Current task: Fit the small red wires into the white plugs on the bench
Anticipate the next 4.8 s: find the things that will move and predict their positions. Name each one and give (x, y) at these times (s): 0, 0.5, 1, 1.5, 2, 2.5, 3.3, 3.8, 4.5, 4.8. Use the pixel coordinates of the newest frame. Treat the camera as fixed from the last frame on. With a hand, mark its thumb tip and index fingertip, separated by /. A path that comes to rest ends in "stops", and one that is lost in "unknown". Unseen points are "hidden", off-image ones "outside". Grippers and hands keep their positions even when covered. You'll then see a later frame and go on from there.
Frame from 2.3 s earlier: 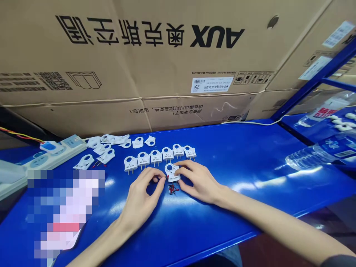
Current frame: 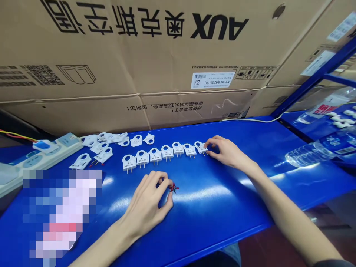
white plug with ring handle: (190, 151) (190, 151) (190, 151) (187, 152) (178, 172) (177, 175) (173, 177) (172, 179) (186, 149) (192, 148)
small red wires: (173, 188) (173, 188) (173, 188) (169, 184) (168, 184) (171, 186) (167, 179) (170, 181) (167, 185) (167, 185)
left hand: (168, 190)/(173, 187) (168, 191)/(174, 189) (166, 187)/(171, 187) (165, 186)/(167, 188) (166, 185)/(169, 181) (168, 186)/(172, 185) (167, 181)/(166, 180) (167, 184)/(171, 181) (167, 185)/(170, 180) (169, 187)/(174, 184)
right hand: (208, 151)/(205, 149) (207, 152)/(204, 149) (198, 156)/(194, 150) (194, 160)/(192, 157) (186, 177)/(182, 175) (185, 180)/(182, 177) (183, 181)/(179, 180) (181, 186)/(178, 184) (193, 156)/(191, 153) (196, 151)/(196, 149)

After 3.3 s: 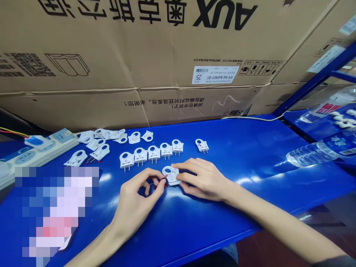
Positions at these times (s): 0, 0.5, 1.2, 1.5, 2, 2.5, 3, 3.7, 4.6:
white plug with ring handle: (171, 176) (170, 179) (186, 147) (192, 146) stops
white plug with ring handle: (177, 146) (177, 146) (177, 146) (177, 146) (177, 146) (179, 154) (178, 170) (173, 176) (172, 179)
small red wires: (165, 178) (168, 180) (165, 184) (165, 184) (165, 184) (162, 185) (158, 186) (165, 179) (169, 177)
left hand: (166, 180)/(165, 179) (165, 184)/(170, 180) (166, 184)/(169, 179) (168, 186)/(173, 183) (165, 185)/(169, 180) (164, 183)/(169, 182) (161, 181)/(164, 185) (164, 181)/(167, 178) (166, 182)/(169, 177)
right hand: (182, 180)/(178, 179) (180, 185)/(177, 183) (193, 155)/(190, 151) (196, 149)/(196, 147) (196, 151)/(193, 146) (186, 166)/(179, 161) (184, 179)/(175, 173) (183, 180)/(176, 179) (179, 184)/(174, 180)

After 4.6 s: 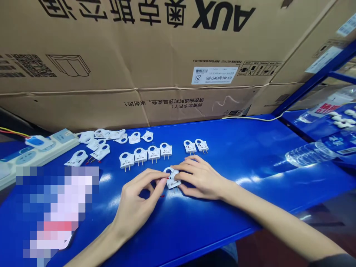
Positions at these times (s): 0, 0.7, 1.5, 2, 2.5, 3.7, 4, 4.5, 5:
white plug with ring handle: (172, 178) (172, 178) (176, 159) (180, 149) stops
white plug with ring handle: (166, 150) (166, 150) (166, 150) (166, 150) (166, 150) (168, 176) (172, 176) (173, 176) (172, 178)
small red wires: (169, 177) hidden hidden hidden hidden hidden (160, 181) (163, 180) (167, 179)
left hand: (166, 181)/(169, 176) (166, 181)/(169, 179) (161, 178)/(165, 166) (159, 189)/(163, 190) (162, 184)/(165, 185) (160, 177)/(161, 178) (157, 178)/(160, 179) (159, 187)/(162, 186) (164, 181)/(167, 179)
right hand: (179, 183)/(174, 179) (179, 183)/(175, 180) (184, 167)/(179, 162) (185, 154)/(183, 150) (185, 154)/(183, 149) (177, 183)/(172, 183) (180, 184)/(174, 180) (182, 182)/(174, 173) (181, 183)/(176, 180)

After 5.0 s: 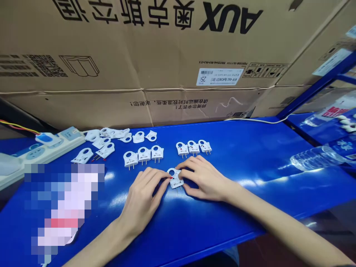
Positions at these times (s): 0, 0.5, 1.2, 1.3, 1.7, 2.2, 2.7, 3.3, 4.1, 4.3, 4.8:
white plug with ring handle: (175, 178) (173, 176) (170, 171) (172, 166) (171, 152) stops
white plug with ring handle: (157, 152) (157, 152) (157, 152) (157, 152) (157, 152) (157, 152) (156, 153) (172, 164) (168, 171) stops
small red wires: (170, 178) (170, 177) (167, 178) (167, 178) (166, 178) (166, 178) (166, 177) (166, 175) stops
left hand: (168, 180)/(171, 178) (167, 180)/(170, 179) (161, 177)/(168, 170) (160, 176)/(166, 166) (162, 183)/(168, 177) (162, 181)/(165, 180) (163, 182)/(167, 180) (162, 175)/(164, 176) (162, 176)/(162, 180) stops
right hand: (184, 183)/(180, 180) (182, 181)/(178, 180) (179, 180)/(176, 176) (180, 174)/(178, 170) (176, 157)/(176, 154) (173, 159)/(167, 151) (162, 158)/(160, 156) (183, 170)/(177, 168) (179, 178)/(173, 177) stops

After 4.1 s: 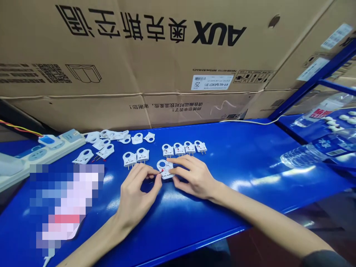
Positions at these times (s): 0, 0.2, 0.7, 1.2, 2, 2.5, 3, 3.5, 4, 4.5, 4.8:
white plug with ring handle: (165, 169) (165, 169) (165, 169) (165, 168) (168, 163) (166, 166) (158, 163) (158, 161) (157, 160) (156, 156) (156, 153)
small red wires: (161, 171) (162, 172) (161, 172) (161, 171) hidden hidden (159, 178) stops
left hand: (159, 173)/(160, 177) (160, 173)/(160, 177) (159, 173)/(160, 176) (158, 172)/(159, 173) (161, 176)/(162, 169) (162, 175)/(163, 173) (155, 170)/(156, 168) (155, 173)/(159, 171) (157, 173)/(160, 167) (157, 173)/(159, 161) (158, 172)/(159, 158)
right hand: (175, 175)/(170, 174) (175, 175)/(169, 174) (174, 175)/(169, 174) (174, 176)/(169, 174) (174, 172)/(171, 169) (172, 174)/(169, 170) (176, 170)/(170, 166) (177, 169)/(171, 163) (177, 167)/(169, 156) stops

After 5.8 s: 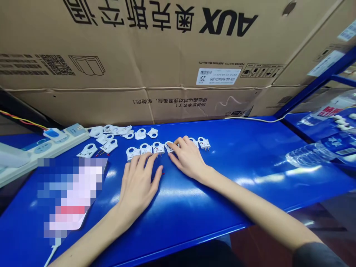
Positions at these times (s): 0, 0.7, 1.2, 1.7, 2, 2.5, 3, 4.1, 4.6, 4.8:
white plug with ring handle: (146, 149) (146, 150) (161, 154) (174, 168) (173, 168) (173, 169) (171, 170) stops
left hand: (160, 166)/(159, 154) (143, 158)/(143, 151) (156, 163)/(157, 159) (165, 172)/(165, 166) (161, 173)/(163, 172) (162, 170)/(163, 170) stops
right hand: (170, 152)/(168, 145) (173, 153)/(170, 143) (182, 163)/(178, 146) (181, 178)/(172, 157) (179, 178)/(171, 159) (178, 177)/(170, 160) (177, 178)/(169, 162) stops

